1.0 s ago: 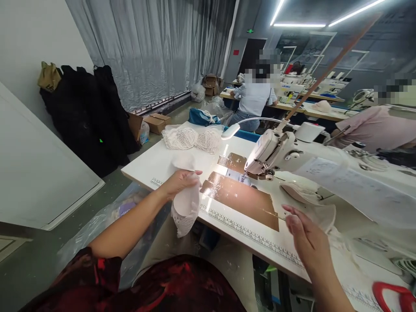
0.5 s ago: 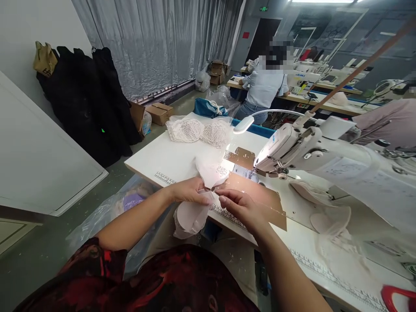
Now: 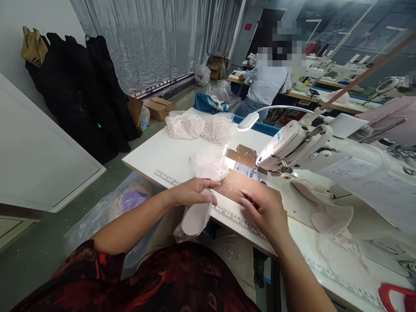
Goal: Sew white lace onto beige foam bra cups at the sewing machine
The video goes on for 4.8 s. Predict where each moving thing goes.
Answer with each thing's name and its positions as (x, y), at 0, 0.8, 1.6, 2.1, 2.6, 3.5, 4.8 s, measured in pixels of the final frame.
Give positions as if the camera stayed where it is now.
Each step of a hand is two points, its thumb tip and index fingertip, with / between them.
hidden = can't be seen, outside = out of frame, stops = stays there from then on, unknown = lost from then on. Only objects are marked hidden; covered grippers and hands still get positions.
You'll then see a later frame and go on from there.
beige foam bra cup with white lace: (195, 218) (227, 223) (183, 157) (177, 156) stops
beige foam bra cup with white lace: (208, 167) (208, 167) (208, 167) (214, 232) outside (252, 242) (267, 243)
dark metal thread snips: (248, 199) (295, 216) stops
left hand: (217, 201)/(222, 186) (230, 209)/(223, 213) (191, 172)/(189, 155) (184, 177)/(185, 169) (201, 193)/(207, 171) (236, 263)/(249, 256) (221, 234)/(227, 221)
right hand: (242, 198)/(239, 193) (243, 214)/(236, 206) (222, 202)/(220, 191) (224, 230)/(221, 238) (257, 228)/(246, 223) (258, 245)/(260, 246) (277, 237)/(265, 235)

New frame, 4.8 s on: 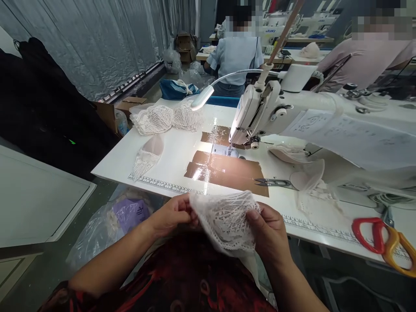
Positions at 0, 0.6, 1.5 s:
beige foam bra cup with white lace: (226, 220) (223, 195) (213, 174)
left hand: (196, 221)/(203, 206) (213, 207)/(223, 202) unknown
right hand: (247, 209)/(238, 210) (245, 197)/(237, 196) (229, 184)/(226, 183)

